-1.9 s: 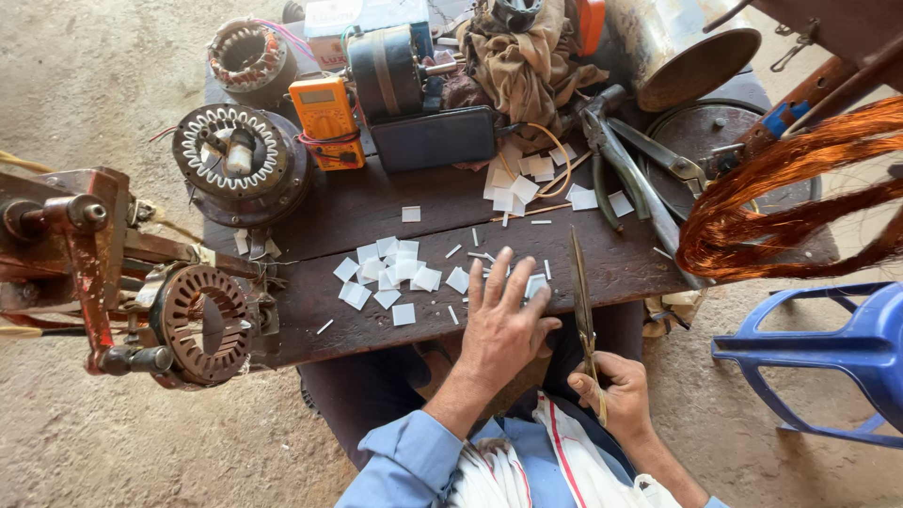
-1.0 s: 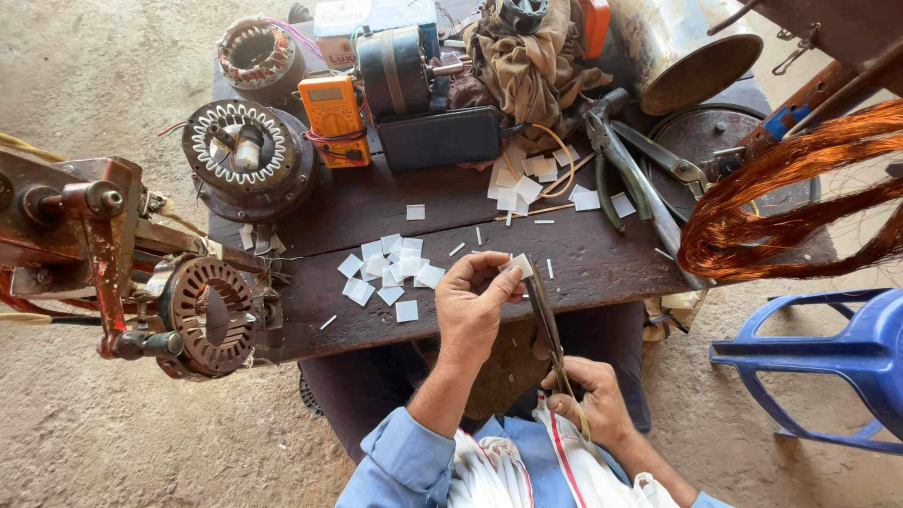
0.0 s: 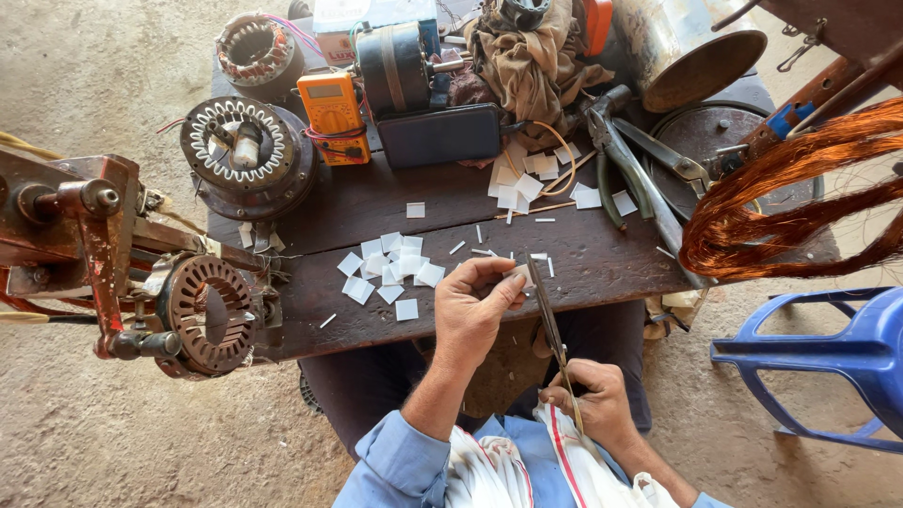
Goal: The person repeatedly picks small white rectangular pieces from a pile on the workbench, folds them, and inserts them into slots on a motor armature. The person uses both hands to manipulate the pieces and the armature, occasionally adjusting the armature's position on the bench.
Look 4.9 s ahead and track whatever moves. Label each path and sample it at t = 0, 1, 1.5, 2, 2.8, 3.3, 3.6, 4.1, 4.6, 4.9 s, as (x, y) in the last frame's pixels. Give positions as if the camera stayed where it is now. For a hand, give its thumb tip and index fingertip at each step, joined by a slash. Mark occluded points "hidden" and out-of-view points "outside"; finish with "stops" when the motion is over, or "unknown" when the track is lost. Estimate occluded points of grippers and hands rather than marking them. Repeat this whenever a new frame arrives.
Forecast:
large scissors with brass handles: (556, 343) (587, 328) (583, 329) (614, 275) (554, 239) stops
small white insulation paper piece: (521, 277) (526, 189) hidden hidden (414, 225) (414, 225) (414, 225) (414, 225) (418, 232) hidden
small white insulation paper piece: hidden hidden hidden hidden (429, 304) (429, 276) hidden hidden hidden hidden
left hand: (519, 279)/(515, 266) (541, 192)/(515, 166) (541, 192)/(534, 186) (439, 236)/(431, 220) (426, 317)/(417, 307) (394, 330)/(367, 299) (388, 348)/(299, 276) (403, 346)/(323, 275) (411, 337)/(324, 264) (393, 316)/(319, 255)
right hand: (541, 396)/(551, 393) (574, 382)/(580, 386) (569, 379)/(578, 385) (601, 328)/(641, 323) (483, 324)/(480, 299) (433, 275)/(427, 270) (379, 233)/(380, 225) (381, 240)/(379, 235) (396, 244)/(399, 240) (382, 269)/(376, 262)

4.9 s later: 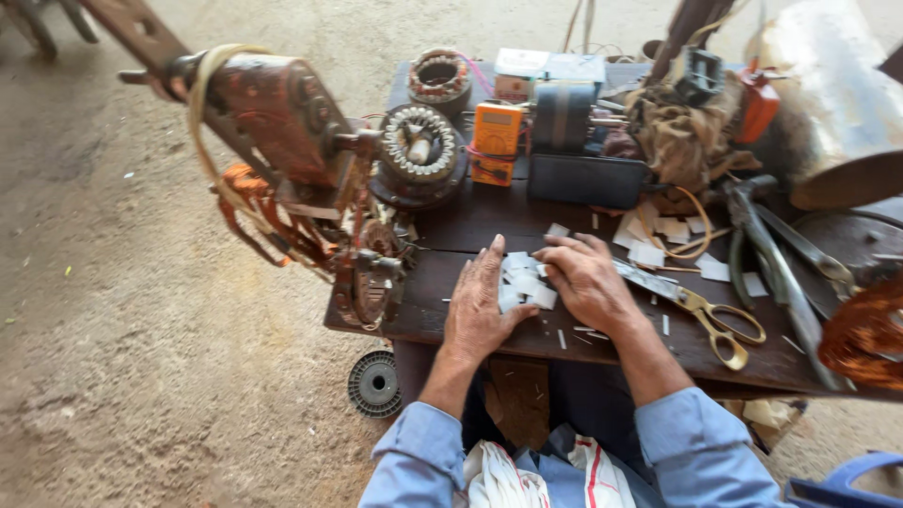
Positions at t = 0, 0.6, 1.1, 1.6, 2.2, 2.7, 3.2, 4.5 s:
small white insulation paper piece: hidden (480, 315) (513, 346) (508, 386) (519, 380) (516, 387) (531, 399) (520, 386)
left hand: (538, 314)/(497, 240) (475, 333)/(470, 309) (510, 356)/(509, 341) (497, 390)/(502, 383) (517, 387)/(512, 375) (516, 387)/(513, 382) (523, 390)/(521, 394) (517, 385)/(515, 390)
right hand: (546, 268)/(540, 261) (495, 321)/(486, 307) (522, 355)/(518, 343) (518, 383)/(506, 375) (527, 386)/(523, 373) (525, 388)/(523, 384) (541, 395)/(539, 387) (536, 389)/(532, 381)

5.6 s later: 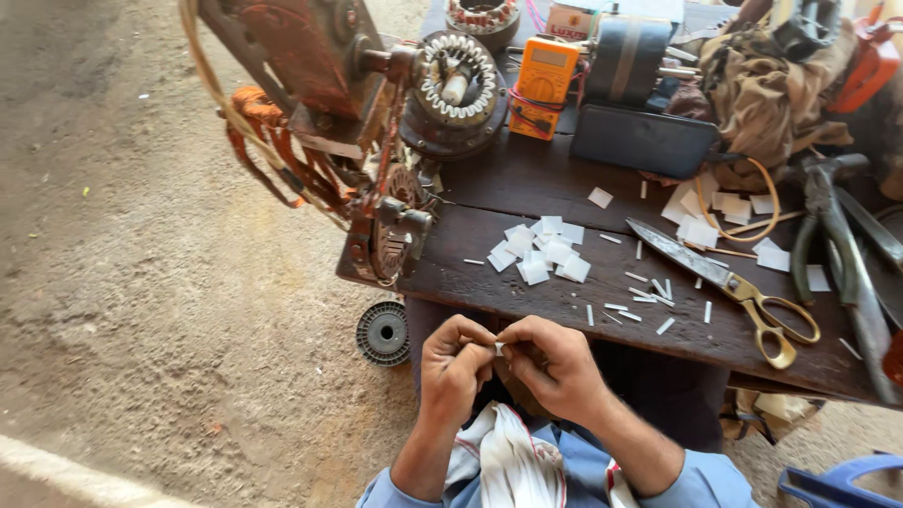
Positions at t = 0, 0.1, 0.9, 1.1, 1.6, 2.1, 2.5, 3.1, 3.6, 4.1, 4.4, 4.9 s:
small white insulation paper piece: (499, 349) (485, 342) (405, 234) (401, 236) hidden hidden hidden hidden hidden hidden hidden hidden
small white insulation paper piece: hidden hidden hidden hidden hidden hidden hidden (563, 273) (555, 285) (517, 310) (526, 328) (521, 339)
left hand: (485, 345)/(487, 343) (472, 338)/(469, 339) (344, 254)/(350, 241) (359, 225)/(376, 220) (365, 219)/(379, 225) (375, 219)/(384, 222) (379, 219)/(387, 219) (349, 282)/(347, 285) (504, 316)/(502, 301) (506, 319)/(507, 311) (516, 333)/(516, 321) (515, 339)/(516, 331)
right hand: (509, 357)/(504, 339) (499, 359)/(492, 331) (405, 237)/(408, 227) (400, 241)/(405, 235) (397, 241)/(406, 219) (390, 229)/(400, 210) (393, 226)/(402, 210) (542, 275)/(551, 255) (546, 290)/(548, 279) (527, 320)/(523, 302) (537, 318)/(520, 314) (526, 337)/(518, 322)

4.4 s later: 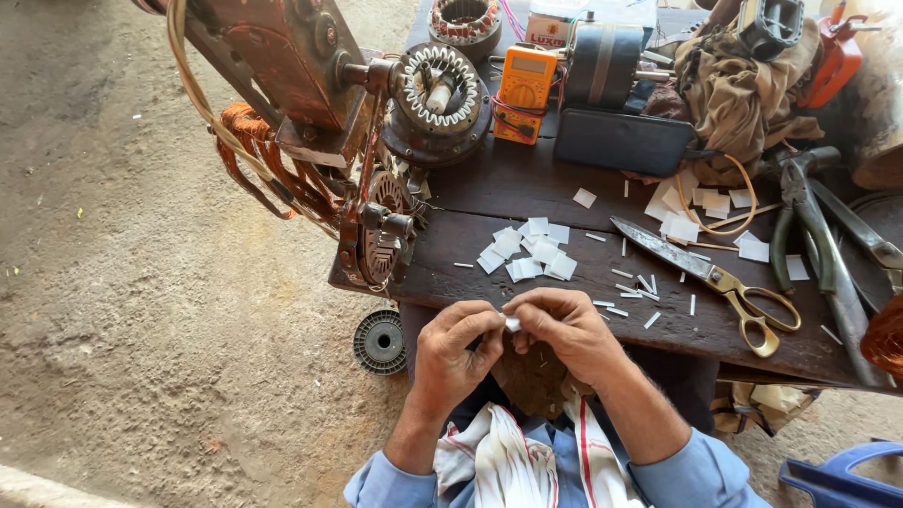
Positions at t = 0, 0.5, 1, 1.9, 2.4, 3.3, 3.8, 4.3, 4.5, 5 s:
small white insulation paper piece: (511, 323) (507, 334) (511, 327) (516, 331) (515, 321) (519, 327) (512, 336) (528, 371) (522, 361) (521, 358)
left hand: (501, 328)/(500, 316) (501, 335)/(501, 326) (510, 335)/(508, 319) (508, 333)/(508, 328) (516, 331)/(513, 318) (522, 332)/(520, 323) (507, 337)/(503, 336) (521, 358)/(522, 357) (510, 360)/(521, 358) (515, 359)/(514, 363)
right hand: (522, 313)/(505, 311) (512, 333)/(504, 319) (522, 329)/(514, 318) (528, 333)/(514, 322) (529, 327)/(522, 316) (528, 330)/(524, 323) (531, 336)/(523, 329) (533, 364)/(527, 356) stops

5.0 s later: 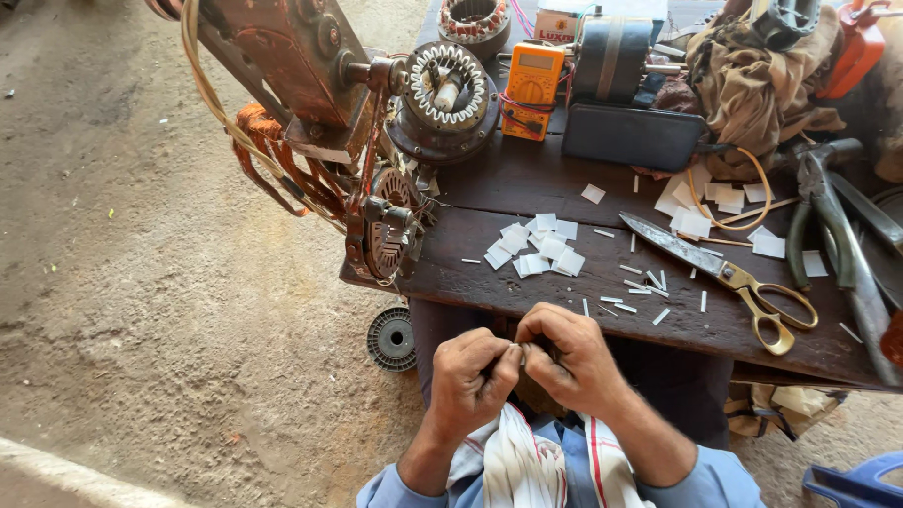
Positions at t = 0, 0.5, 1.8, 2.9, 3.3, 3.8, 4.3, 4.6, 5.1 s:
small white insulation paper piece: (519, 349) (483, 355) (431, 317) hidden hidden hidden hidden hidden hidden
small white insulation paper piece: hidden hidden hidden hidden hidden hidden hidden (552, 244) (567, 232)
left hand: (513, 349)/(512, 353) (480, 355)/(478, 354) (425, 312)/(423, 311) (374, 221)/(377, 213) (369, 220)/(376, 217) (373, 213)/(379, 212) (331, 264)/(329, 264) (409, 302)/(400, 298) (517, 301)/(516, 291)
right hand: (535, 351)/(529, 342) (530, 330)/(527, 328) (443, 327)/(433, 306) (385, 230)/(396, 204) (401, 248)/(378, 217) (429, 258)/(392, 221) (537, 258)/(545, 240) (542, 250)/(554, 234) (571, 237)/(567, 223)

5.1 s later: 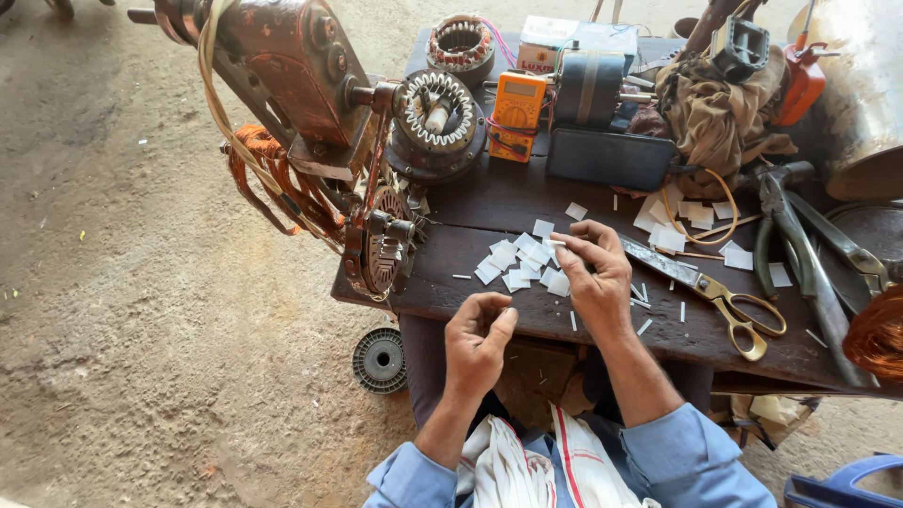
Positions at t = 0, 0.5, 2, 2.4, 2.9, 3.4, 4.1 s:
small white insulation paper piece: (557, 244) (546, 292) (543, 324) (545, 327) (541, 329) (539, 348) (539, 368)
left hand: (512, 311)/(511, 301) (537, 287)/(537, 283) (546, 334)/(541, 314) (543, 333)/(542, 320) (543, 335)/(541, 323) (534, 343)/(527, 345) (532, 356)/(532, 350)
right hand: (561, 249)/(557, 237) (536, 306)/(534, 294) (557, 333)/(553, 319) (555, 335)/(550, 324) (548, 334)/(548, 326) (554, 347)/(548, 338) (542, 365)/(543, 355)

